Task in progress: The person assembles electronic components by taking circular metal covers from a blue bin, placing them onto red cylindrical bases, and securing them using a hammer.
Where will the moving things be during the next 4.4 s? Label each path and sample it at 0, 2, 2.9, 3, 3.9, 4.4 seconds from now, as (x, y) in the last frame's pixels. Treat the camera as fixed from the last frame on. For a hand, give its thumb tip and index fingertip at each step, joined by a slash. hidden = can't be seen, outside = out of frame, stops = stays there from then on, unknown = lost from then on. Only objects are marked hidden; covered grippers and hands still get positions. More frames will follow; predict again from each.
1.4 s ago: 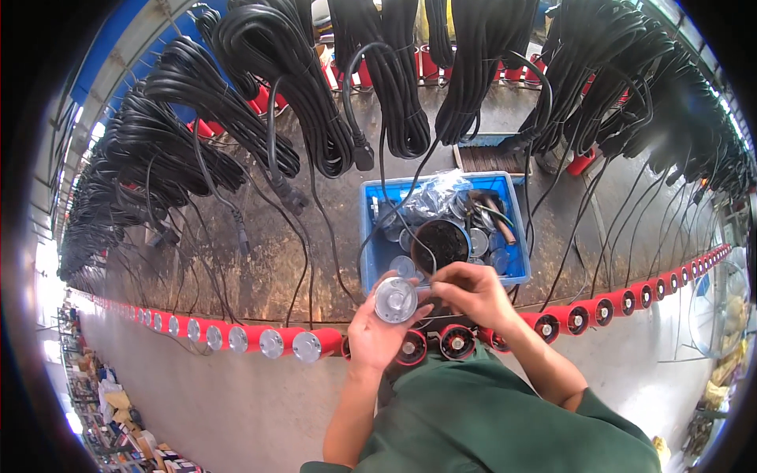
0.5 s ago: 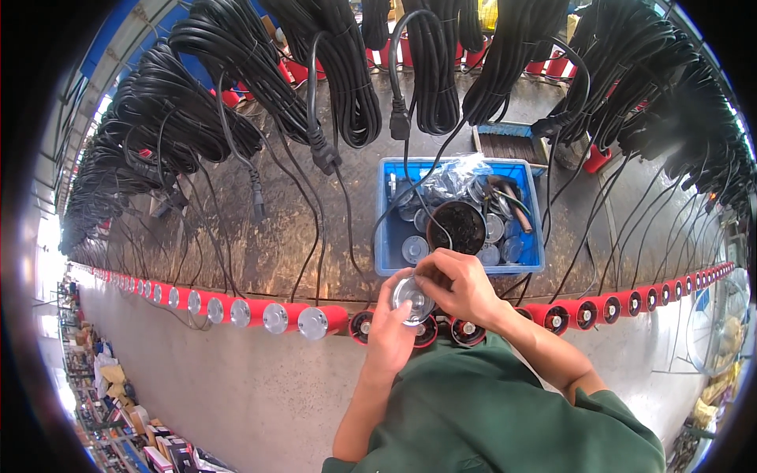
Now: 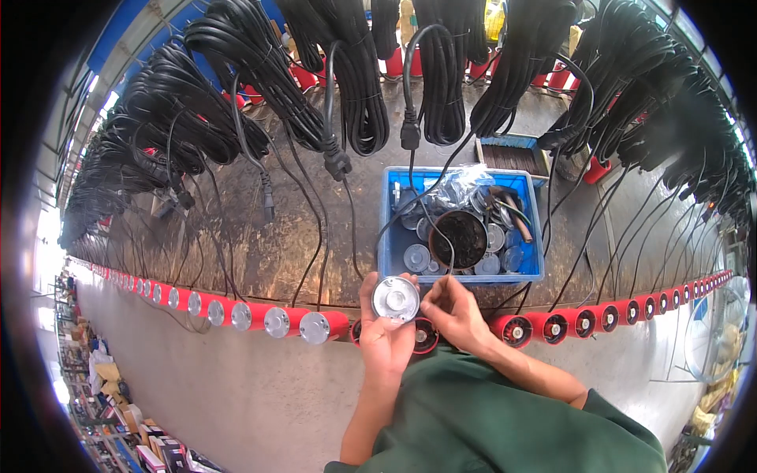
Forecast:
round silver metal cover: (395, 300) (208, 464) (344, 369) (346, 369) (375, 335) (378, 334)
left hand: (398, 323)/(375, 272) outside/(182, 442) (322, 371)/(330, 351) (324, 371)/(331, 350) (398, 347)/(348, 323) (393, 345)/(351, 324)
right hand: (420, 304)/(431, 298) (379, 338)/(366, 328) (375, 357)/(364, 338) (373, 365)/(362, 343) (385, 327)/(390, 319) (399, 328)/(392, 316)

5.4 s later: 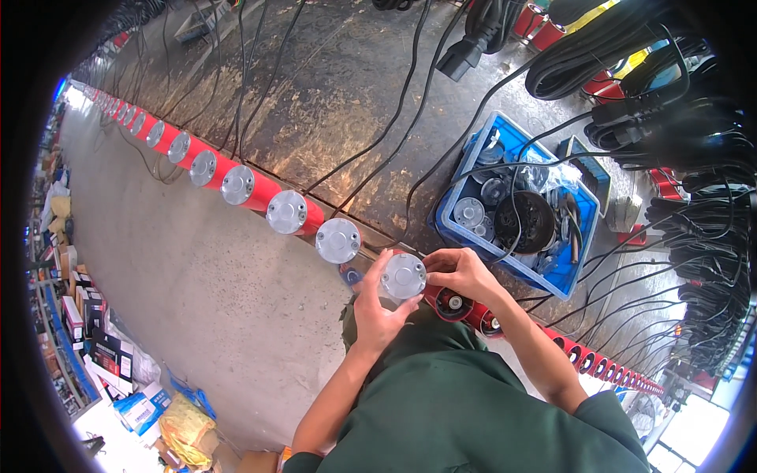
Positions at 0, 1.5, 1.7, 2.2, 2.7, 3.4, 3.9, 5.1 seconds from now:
hammer with wooden handle: (574, 234) (569, 216) (575, 220) (526, 267) (441, 286) (444, 285) (439, 279) (452, 267)
left hand: (419, 297)/(386, 256) (424, 294)/(386, 247) (432, 293)/(395, 245) (428, 288)/(395, 246) stops
right hand: (429, 278)/(424, 266) (566, 236)/(576, 229) (575, 236)/(582, 236) (510, 296)/(511, 299) (440, 310)/(450, 301) (441, 312)/(451, 303) (439, 307)/(452, 300) (453, 299)/(454, 301)

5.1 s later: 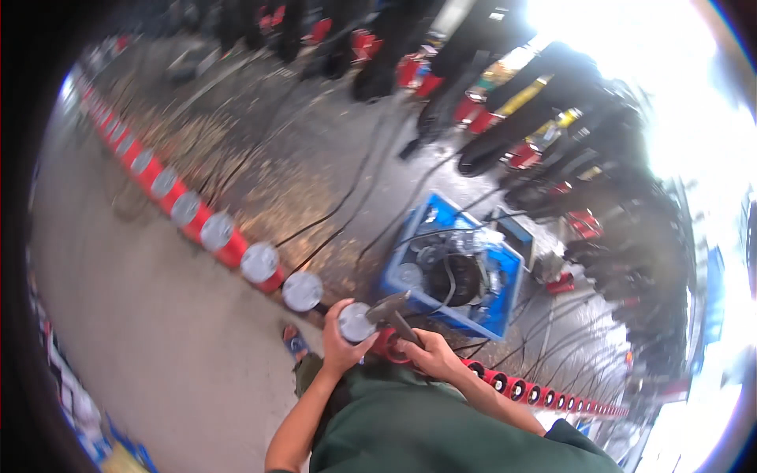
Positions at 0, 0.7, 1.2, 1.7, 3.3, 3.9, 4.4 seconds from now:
hammer with wooden handle: (397, 319) (490, 266) (500, 285) stops
pliers with dark green handles: hidden hidden (588, 314) (423, 316) (430, 340) (429, 337) (410, 311)
left hand: (377, 334)/(349, 301) (361, 314)/(345, 299) (379, 335)/(348, 299) (384, 336)/(360, 303) (389, 337)/(366, 305) stops
right hand: (401, 344)/(401, 347) (480, 267)/(481, 272) (606, 338)/(593, 318) (441, 329)/(422, 309) (438, 356)/(433, 347) (426, 361)/(427, 355) (438, 317)/(403, 297)

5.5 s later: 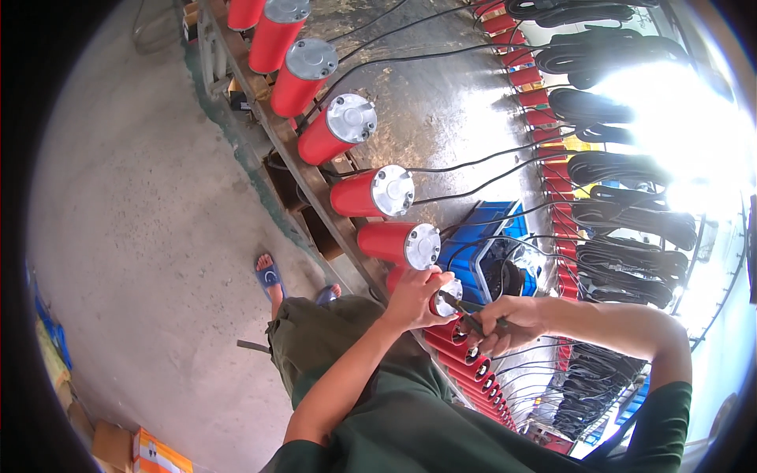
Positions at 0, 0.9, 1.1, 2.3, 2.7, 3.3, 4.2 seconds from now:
round silver metal cover: (446, 296) (446, 295) (447, 297) (465, 301) stops
round silver metal cover: hidden hidden hidden (453, 246) (488, 276) (513, 322) (503, 318)
pliers with dark green handles: (466, 315) (461, 304) (458, 316) (522, 293) stops
left hand: (452, 314)/(452, 276) (446, 313)/(448, 275) (444, 313)/(448, 276) (453, 247)/(452, 239) (482, 293)/(495, 269) (510, 334)/(520, 301) (503, 326)/(503, 292)
right hand: (484, 345)/(479, 338) (481, 343)/(484, 338) (475, 346)/(474, 342) (473, 261)/(470, 261) (519, 287)/(518, 287) (526, 316)/(530, 310) (476, 274)/(474, 274)

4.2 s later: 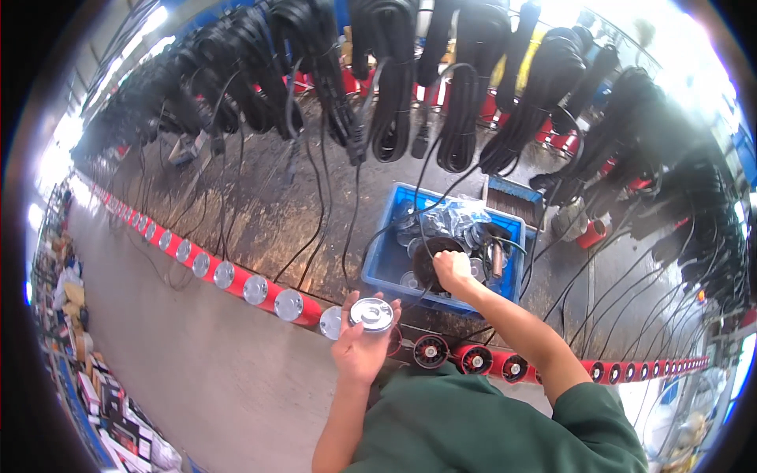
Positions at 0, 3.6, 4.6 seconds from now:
round silver metal cover: (371, 315) (356, 370) (351, 370)
left hand: (358, 324)/(357, 293) (337, 355)/(350, 348) (338, 356)/(345, 350)
right hand: (442, 269)/(443, 270) (397, 351)/(399, 336) (389, 349)/(391, 335)

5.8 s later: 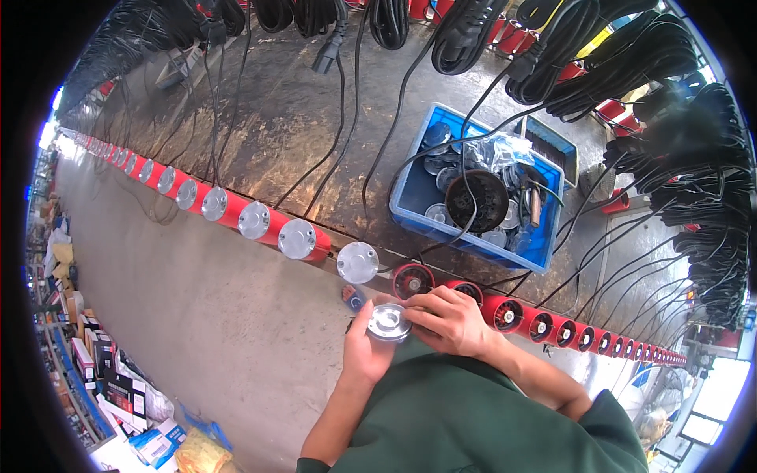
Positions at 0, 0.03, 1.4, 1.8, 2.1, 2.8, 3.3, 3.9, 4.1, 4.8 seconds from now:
round silver metal cover: (388, 322) (392, 324) (415, 287) (413, 287) (415, 286) (426, 289) (434, 305) (410, 286) (416, 282) (426, 284)
pliers with dark green handles: (544, 189) (544, 189) (544, 189) (544, 189) (544, 189) (544, 189) (544, 189) (530, 184) (539, 186) (480, 274)
left hand: (363, 303)/(383, 297) (365, 304)/(387, 298) (423, 307)/(399, 266) (421, 306)/(402, 268) (421, 307)/(411, 278) (431, 299)/(404, 267) (441, 312)/(422, 277) (411, 298)/(394, 274) (432, 300)/(394, 265) (445, 298)/(418, 264)
right hand: (418, 327)/(408, 312) (419, 328)/(410, 313) (438, 292)/(434, 276) (436, 291)/(433, 277) (439, 288)/(432, 276) (408, 257)/(412, 257) (420, 265)/(414, 264) (511, 225)/(536, 180) (526, 217)/(545, 185) (510, 271)/(479, 256)

